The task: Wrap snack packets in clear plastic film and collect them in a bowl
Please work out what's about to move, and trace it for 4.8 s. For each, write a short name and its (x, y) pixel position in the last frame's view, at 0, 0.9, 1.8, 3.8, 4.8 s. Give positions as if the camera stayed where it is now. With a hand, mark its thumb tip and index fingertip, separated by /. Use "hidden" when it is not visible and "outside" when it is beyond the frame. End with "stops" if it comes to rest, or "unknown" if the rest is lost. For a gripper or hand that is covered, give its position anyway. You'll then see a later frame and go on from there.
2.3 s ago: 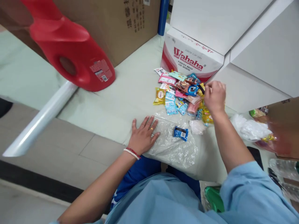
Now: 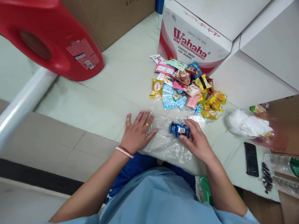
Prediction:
blue snack packet: (177, 129) (178, 127) (170, 134) (169, 131) (177, 134)
blue snack packet: (182, 130) (180, 125) (169, 130) (170, 129) (177, 132)
clear plastic film sheet: (171, 142) (171, 142) (167, 138) (166, 131) (179, 137)
left hand: (155, 130)/(155, 116) (156, 130)/(155, 116) (140, 151)/(145, 153) (142, 115)/(142, 111) (173, 136)/(177, 132)
right hand: (182, 134)/(182, 120) (178, 131)/(178, 119) (187, 164)/(184, 164) (173, 140)/(164, 136) (186, 137)/(187, 130)

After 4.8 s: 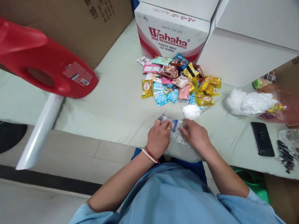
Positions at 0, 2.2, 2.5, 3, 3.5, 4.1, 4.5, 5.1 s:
blue snack packet: (172, 126) hidden (283, 115) stops
blue snack packet: (172, 124) hidden (283, 114) stops
clear plastic film sheet: (175, 129) hidden (283, 115) stops
clear plastic film sheet: (192, 111) (192, 111) (192, 111) (191, 116) (216, 120) (193, 132) (176, 129) (176, 126)
folded plastic film: (192, 112) (192, 112) (192, 112) (191, 117) (182, 112) (184, 109) (182, 109) (196, 111)
left hand: (169, 129)/(174, 125) (156, 132)/(159, 128) (156, 132)/(159, 128) (171, 134)/(171, 131) (181, 116)/(175, 115) (194, 129)/(190, 132) (172, 126)/(170, 131) (170, 123)/(168, 128)

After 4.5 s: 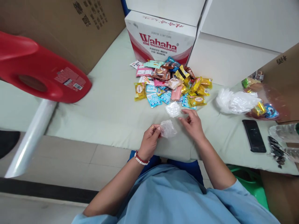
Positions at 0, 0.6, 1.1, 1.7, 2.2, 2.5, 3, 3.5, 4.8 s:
clear plastic film sheet: (168, 129) (168, 126) (171, 125) (168, 129) (166, 122) (170, 126) (161, 126) (162, 118) (161, 123)
folded plastic film: (173, 110) (186, 110) stops
left hand: (163, 127)/(162, 132) (160, 123)/(160, 128) (163, 132)/(158, 120) (152, 120)/(150, 126) (143, 117)/(141, 124) (145, 115)/(145, 121) (144, 118)/(142, 123) (149, 122)/(154, 116) (141, 115)/(141, 119)
right hand: (180, 117)/(179, 113) (177, 129)/(178, 123) (179, 126)/(182, 127) (185, 124)/(186, 123) (188, 132)/(188, 131) (205, 145)/(203, 145) (177, 120)/(177, 122) (170, 125)/(173, 119) (188, 128)/(191, 130)

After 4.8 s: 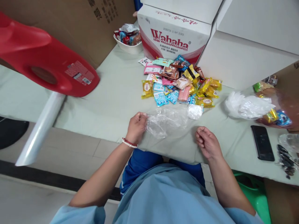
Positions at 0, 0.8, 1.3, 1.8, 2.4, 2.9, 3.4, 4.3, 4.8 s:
blue snack packet: (284, 119) (284, 119) (284, 105) (280, 101) (269, 86) (269, 86) hidden hidden hidden
blue snack packet: (284, 118) (284, 118) (284, 104) (281, 100) (269, 85) (269, 85) hidden hidden hidden
clear plastic film sheet: (284, 119) (284, 119) (284, 105) (280, 101) (269, 86) (269, 86) hidden hidden hidden
clear plastic film sheet: (167, 123) (167, 130) (173, 136) (173, 136) (173, 136) (173, 136) (170, 138) (154, 136) (154, 136)
pink snack packet: (184, 94) (184, 94) (184, 94) (184, 94) (184, 94) (184, 94) (184, 94) (185, 95) (155, 129)
translucent red bowl: (278, 112) (278, 112) (276, 98) (273, 94) (266, 85) (266, 85) hidden hidden hidden
left hand: (149, 114)/(148, 118) (152, 118)/(151, 122) (152, 127)/(158, 128) (163, 133)/(163, 119) (153, 140)/(155, 128) (153, 144)/(156, 133) (153, 137)/(156, 132) (160, 130)/(160, 118) (153, 126)/(155, 114)
right hand: (196, 130)/(198, 132) (197, 130)/(193, 128) (264, 110)/(263, 110) unknown

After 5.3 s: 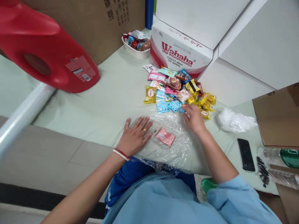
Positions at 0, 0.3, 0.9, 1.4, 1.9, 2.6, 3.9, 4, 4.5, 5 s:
clear plastic film sheet: (168, 142) (168, 142) (168, 142) (168, 142) (168, 142) (168, 142) (172, 135) (172, 134) (165, 135) (161, 136)
pale pink snack packet: (184, 95) (182, 94) (161, 139) (162, 135) (168, 134) (165, 134) (169, 134) (169, 135) (166, 134) (161, 134)
left hand: (150, 133)/(155, 122) (151, 134)/(154, 123) (151, 134)/(154, 123) (151, 134)/(153, 123) (150, 134)/(152, 123) (140, 138)/(147, 128) (158, 144)/(165, 138) (163, 140)/(169, 134) (164, 136)/(164, 137) (139, 121)/(143, 119)
right hand: (182, 115)/(178, 109) (184, 99)/(181, 93) (164, 135)/(163, 126) (166, 142)/(164, 129) (172, 140)/(165, 128) (170, 165)/(169, 146) (180, 119)/(179, 114) (174, 118)/(174, 112) (172, 135)/(167, 135) (170, 143)/(156, 140)

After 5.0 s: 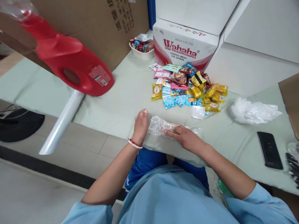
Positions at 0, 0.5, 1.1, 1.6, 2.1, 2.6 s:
clear plastic film sheet: (166, 128) (174, 127) (178, 129) (169, 125) (172, 125) (178, 123)
pink snack packet: (169, 129) (173, 128) (175, 128) (170, 126) (173, 127) (178, 125)
pale pink snack packet: (169, 128) (173, 126) (175, 126) (170, 124) (173, 125) (177, 123)
left hand: (147, 115)/(151, 114) (175, 132)/(177, 129) (177, 136)/(179, 128) (176, 136)/(179, 129) (170, 124)/(169, 126) (176, 125)/(174, 117)
right hand: (177, 135)/(164, 132) (178, 136)/(171, 135) (189, 135)/(191, 130) (174, 121)/(174, 123) (175, 121)/(176, 124) (183, 126)/(181, 127)

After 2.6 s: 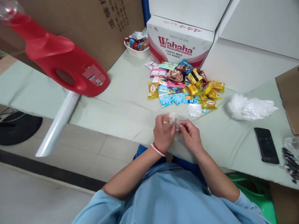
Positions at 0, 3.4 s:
white bowl of snacks: (137, 46) (156, 61)
left hand: (172, 123)/(171, 116) (149, 86)/(144, 87)
right hand: (179, 125)/(178, 125) (209, 151)/(210, 142)

